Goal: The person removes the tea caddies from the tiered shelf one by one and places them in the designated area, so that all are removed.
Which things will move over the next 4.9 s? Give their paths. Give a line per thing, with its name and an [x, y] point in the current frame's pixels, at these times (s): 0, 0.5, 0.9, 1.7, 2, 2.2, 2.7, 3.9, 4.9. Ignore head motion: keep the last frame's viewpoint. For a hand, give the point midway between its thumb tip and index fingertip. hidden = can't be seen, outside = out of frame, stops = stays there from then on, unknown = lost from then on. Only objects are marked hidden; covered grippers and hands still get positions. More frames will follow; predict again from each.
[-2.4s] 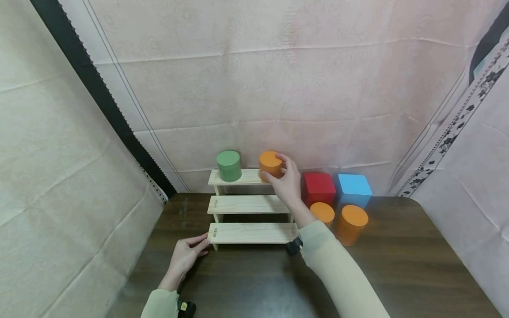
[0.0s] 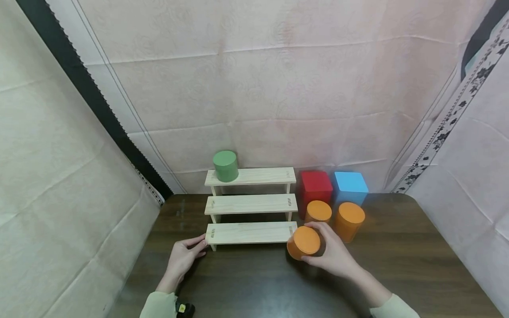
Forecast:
short orange cylindrical tea caddy: [304, 243] [319, 247] [324, 251] stops
right hand: [302, 242] [317, 246] [319, 249] [317, 247] [317, 247] [319, 247] [325, 247] [328, 224] [265, 202]

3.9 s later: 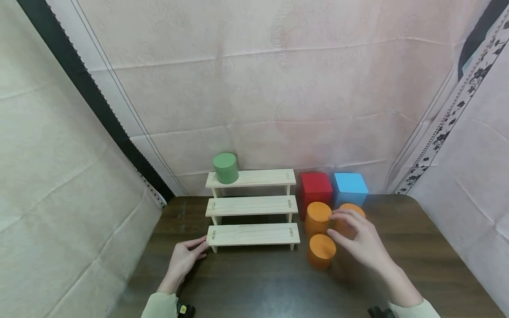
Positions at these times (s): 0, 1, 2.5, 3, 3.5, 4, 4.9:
green cylindrical tea caddy: [226, 168] [226, 168] [225, 167] [225, 167] [226, 168] [234, 168] [299, 196]
right hand: [327, 225] [265, 203] [224, 162] [221, 163] [222, 164] [232, 163] [298, 192]

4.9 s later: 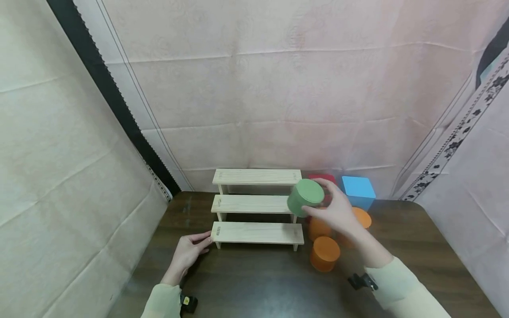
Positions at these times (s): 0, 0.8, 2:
green cylindrical tea caddy: [305, 197] [349, 233] [357, 262]
right hand: [305, 193] [349, 228] [355, 260]

